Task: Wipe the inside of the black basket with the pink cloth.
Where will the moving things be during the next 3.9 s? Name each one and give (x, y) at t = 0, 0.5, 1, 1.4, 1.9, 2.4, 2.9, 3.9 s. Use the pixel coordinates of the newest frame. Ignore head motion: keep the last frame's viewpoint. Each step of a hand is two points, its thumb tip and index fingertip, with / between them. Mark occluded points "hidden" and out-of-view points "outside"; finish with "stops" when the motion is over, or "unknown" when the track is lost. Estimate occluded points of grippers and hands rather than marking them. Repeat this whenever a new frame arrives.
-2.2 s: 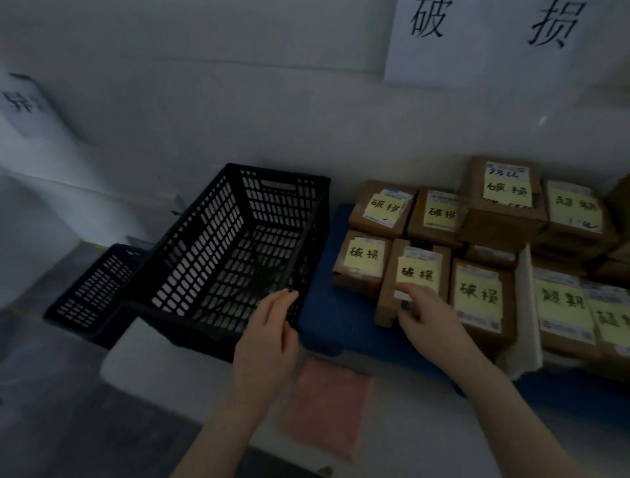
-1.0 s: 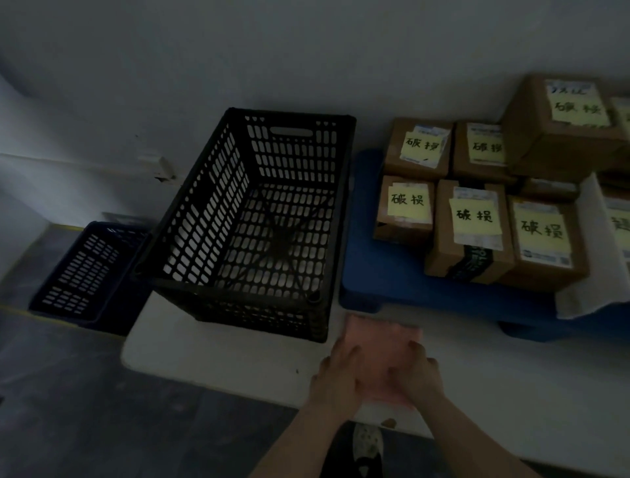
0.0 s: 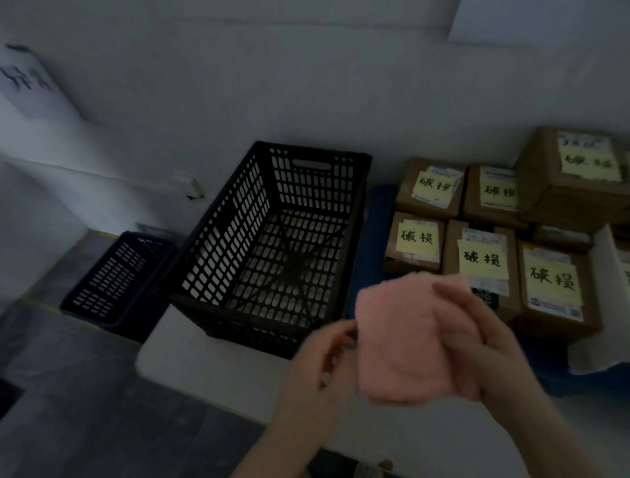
pink cloth: (413, 340) (341, 222) (325, 278) (306, 182) (244, 177) (319, 191) (346, 193) (339, 190)
black plastic basket: (281, 251) (282, 257) (275, 272) (273, 278) (281, 275) stops
left hand: (348, 357)/(359, 326) (205, 242)/(206, 211) (193, 270)/(190, 226) (208, 232)/(198, 198) (219, 231)/(215, 189) (225, 232)/(215, 192) stops
right hand: (439, 329)/(437, 288) (345, 221)/(365, 168) (325, 271)/(343, 252) (295, 175)/(308, 164) (245, 187)/(243, 158) (320, 189)/(321, 174) (356, 204)/(353, 183) (338, 192)/(341, 175)

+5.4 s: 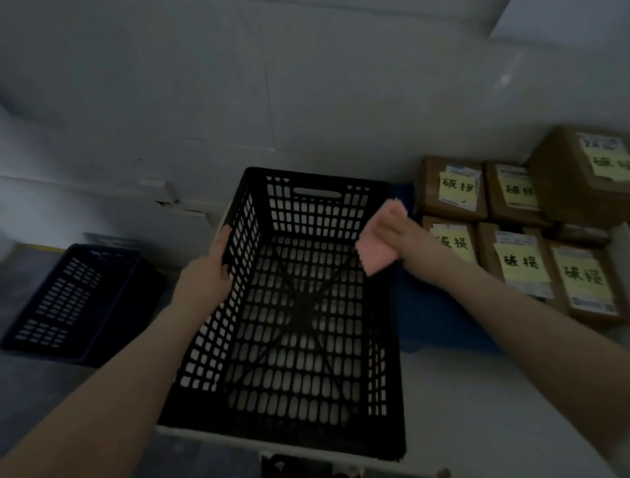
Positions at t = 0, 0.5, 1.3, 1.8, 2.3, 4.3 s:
pink cloth: (381, 238) (379, 228) (377, 213) (370, 299) (216, 369) (211, 212)
black plastic basket: (300, 310) (300, 309) (299, 313) (294, 289) (291, 274) (284, 271)
left hand: (227, 267)/(225, 222) (226, 267)/(224, 222) (213, 297)/(210, 254) (210, 277)/(206, 242) (210, 273)/(213, 275) (177, 277)/(200, 300)

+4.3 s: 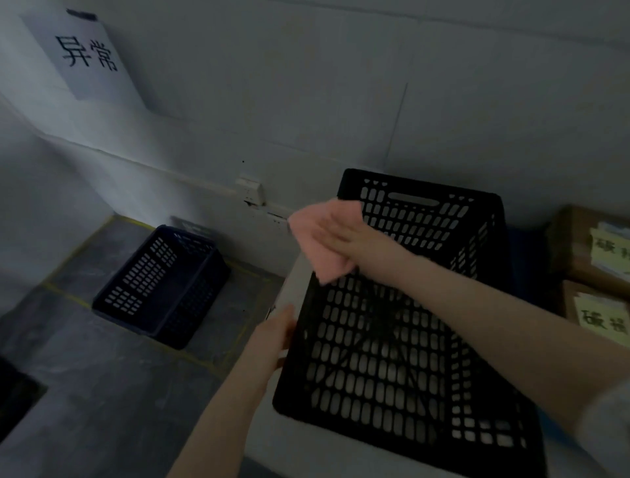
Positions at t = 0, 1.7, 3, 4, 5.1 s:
pink cloth: (327, 237) (326, 246) (363, 207) (391, 199) (404, 262)
left hand: (288, 302)/(305, 330) (269, 258)/(316, 279) (327, 257)/(325, 232) (333, 260)/(329, 237) (331, 257)/(330, 235)
right hand: (347, 251)/(317, 223) (350, 257)/(310, 244) (357, 231)/(355, 202) (379, 252)/(359, 240) (412, 278)/(403, 262)

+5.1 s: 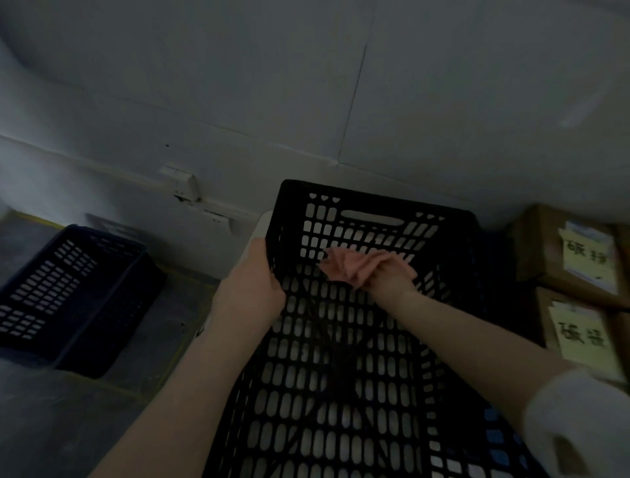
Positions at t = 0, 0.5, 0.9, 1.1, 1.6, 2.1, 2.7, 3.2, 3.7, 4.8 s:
pink cloth: (362, 267) (408, 268) (436, 246) (452, 234) (410, 287) (360, 103) (314, 267) (363, 161) (332, 262) (417, 211)
black plastic basket: (359, 340) (362, 346) (365, 349) (365, 348) (367, 354) (366, 351) (372, 326) (370, 348) (364, 337) (369, 349)
right hand: (371, 286)/(361, 267) (384, 281)/(376, 257) unknown

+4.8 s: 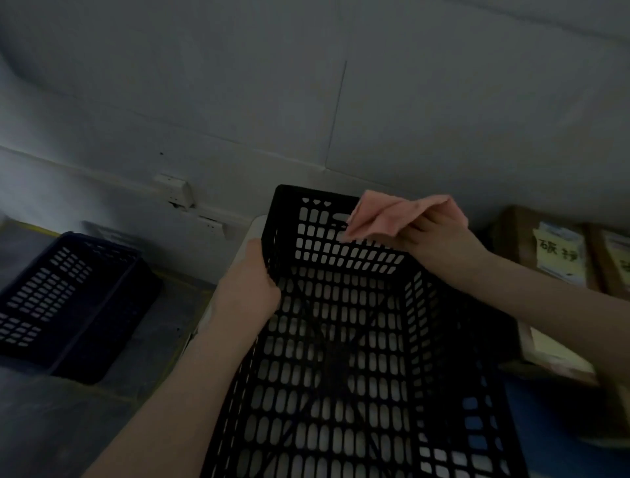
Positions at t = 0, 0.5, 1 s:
pink cloth: (399, 215) (385, 266) (430, 216)
left hand: (266, 270)/(263, 243) (270, 266)/(267, 237) (271, 264)/(268, 231)
right hand: (406, 252)/(378, 237) (365, 255)/(364, 255) (400, 225)/(380, 237)

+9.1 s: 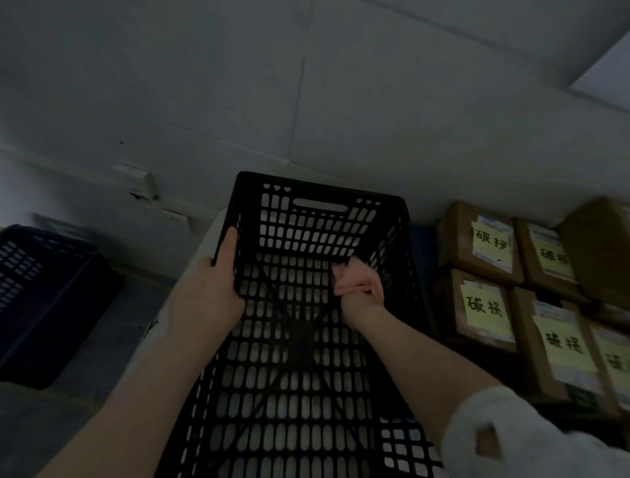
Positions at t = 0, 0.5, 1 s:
pink cloth: (357, 279) (383, 255) (369, 293)
right hand: (338, 285)/(341, 272) (369, 268)/(377, 261) (355, 321)/(357, 311)

